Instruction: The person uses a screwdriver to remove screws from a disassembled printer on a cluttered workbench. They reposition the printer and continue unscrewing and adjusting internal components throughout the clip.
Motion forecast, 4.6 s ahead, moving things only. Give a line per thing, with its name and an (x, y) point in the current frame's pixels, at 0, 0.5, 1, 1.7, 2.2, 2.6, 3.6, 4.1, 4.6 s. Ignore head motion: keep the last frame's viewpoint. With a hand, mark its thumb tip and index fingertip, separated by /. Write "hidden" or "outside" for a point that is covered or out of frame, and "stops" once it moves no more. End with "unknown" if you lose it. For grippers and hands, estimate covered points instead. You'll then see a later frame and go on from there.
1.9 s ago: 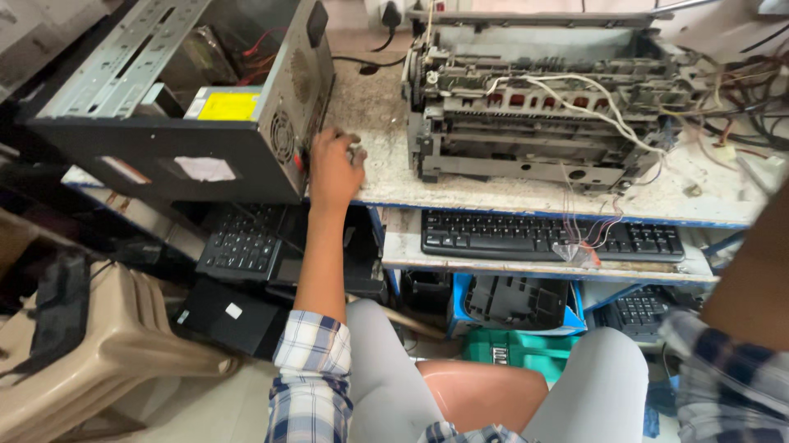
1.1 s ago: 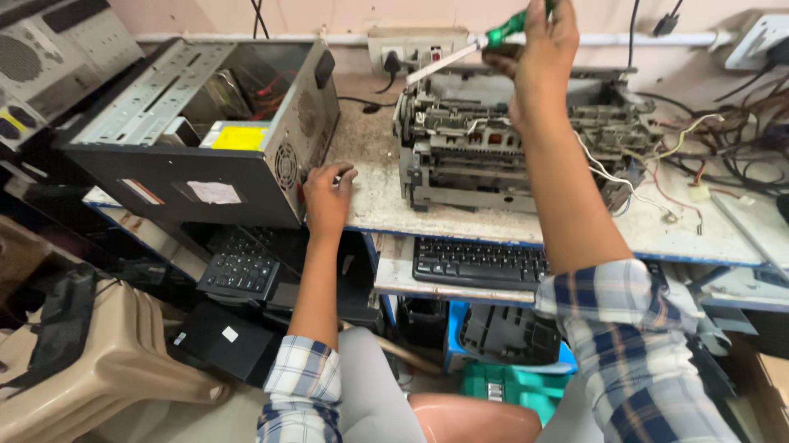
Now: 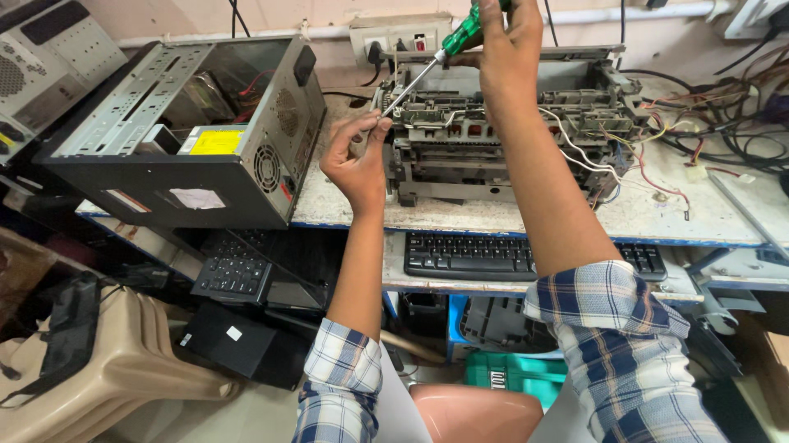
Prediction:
green-handled screwdriver: (443, 54) (444, 54) (444, 46) (434, 45) (407, 54) (399, 59) hidden hidden (388, 59)
small metal screw: (381, 118) (381, 117) (388, 117) (397, 118) hidden hidden hidden hidden hidden
left hand: (388, 121)/(376, 119) (389, 120)/(377, 119) (398, 120)/(377, 112) (376, 152)/(367, 139) (373, 150)/(370, 146) (374, 149)/(370, 146) (367, 168)/(361, 160) stops
right hand: outside outside (456, 8)/outside (443, 8)/outside (400, 23)/(405, 20) (393, 37)/(398, 36) unknown

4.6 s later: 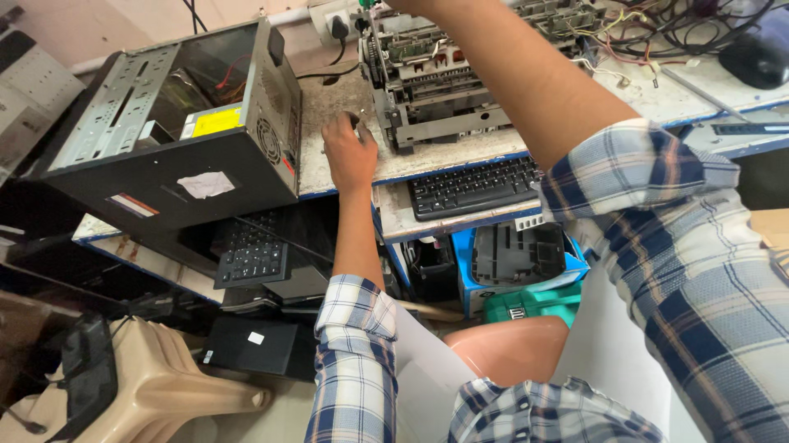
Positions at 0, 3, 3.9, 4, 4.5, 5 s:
green-handled screwdriver: (369, 10) (641, 36) (651, 47) (648, 46) (732, 0) (631, 51)
left hand: (362, 128)/(356, 123) (311, 140)/(310, 129) (340, 144)/(336, 141) (340, 143)/(335, 138) (380, 113)/(377, 107) (507, 120)/(500, 107)
right hand: outside/(411, 1) (674, 29)/(668, 26) (686, 44)/(678, 38) (685, 41)/(678, 35) outside (693, 24)/outside

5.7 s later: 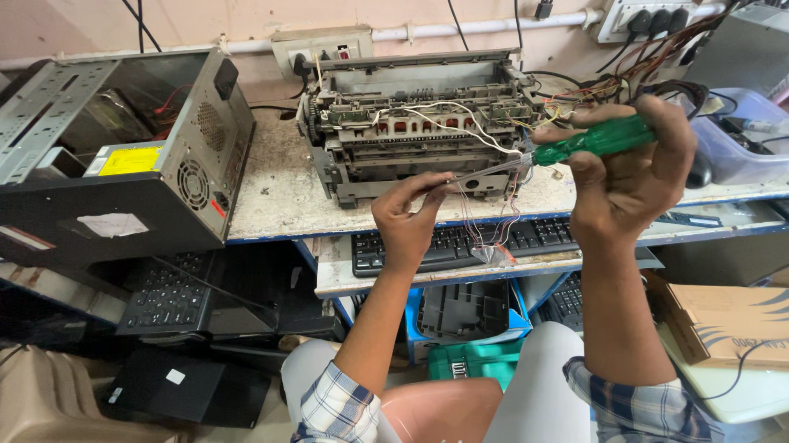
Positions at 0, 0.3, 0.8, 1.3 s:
green-handled screwdriver: (533, 156) (551, 135) (609, 90) (632, 3)
small metal screw: (448, 181) (459, 181) (501, 134) (541, 86)
left hand: (448, 186)/(445, 176) (462, 185)/(456, 173) (478, 159)/(464, 131) (532, 179)/(522, 154)
right hand: (574, 150)/(639, 111) (598, 111)/(660, 70) (668, 65)/(742, 22) outside

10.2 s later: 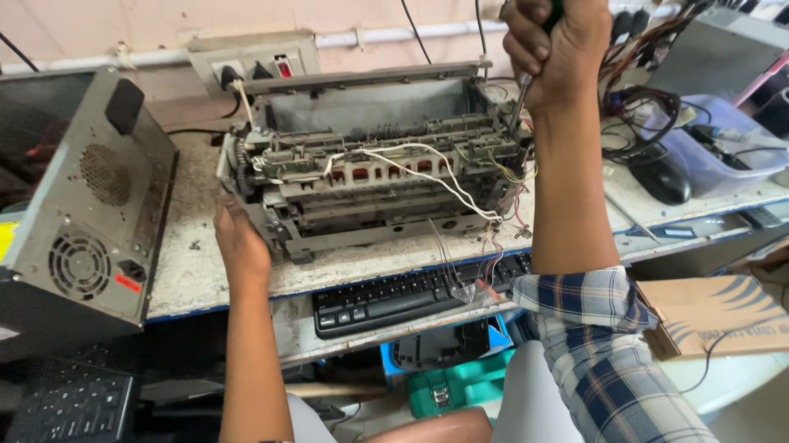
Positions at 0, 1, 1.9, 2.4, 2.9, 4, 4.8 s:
green-handled screwdriver: (528, 76) (548, 95) (537, 90) outside (541, 81) (544, 85) (544, 95)
left hand: (229, 197)/(247, 182) (224, 204)/(252, 210) (230, 201)/(256, 219) (228, 201)/(251, 216) (223, 201)/(249, 201) (221, 198)/(255, 201) (225, 208)/(254, 229)
right hand: outside/(552, 13) outside/(604, 5) outside outside outside outside/(601, 10) outside/(596, 6)

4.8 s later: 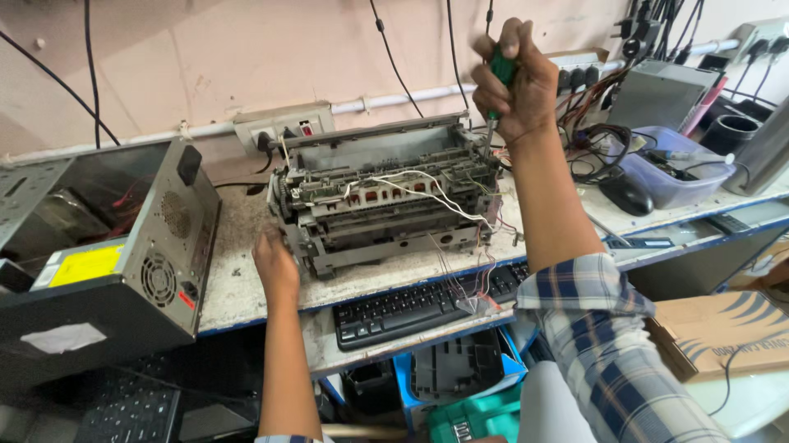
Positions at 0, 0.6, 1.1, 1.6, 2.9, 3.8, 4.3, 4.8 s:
left hand: (266, 222)/(286, 243) (267, 214)/(285, 216) (262, 220)/(283, 232) (267, 211)/(287, 226) (265, 216)/(284, 228) (268, 214)/(285, 229) (265, 221)/(281, 239) (269, 214)/(284, 211)
right hand: (538, 18)/(515, 55) (508, 29)/(506, 59) (518, 18)/(503, 48) (502, 35)/(504, 61) (503, 34)/(504, 62) (512, 41)/(511, 71) (511, 32)/(501, 62) (500, 31)/(504, 66)

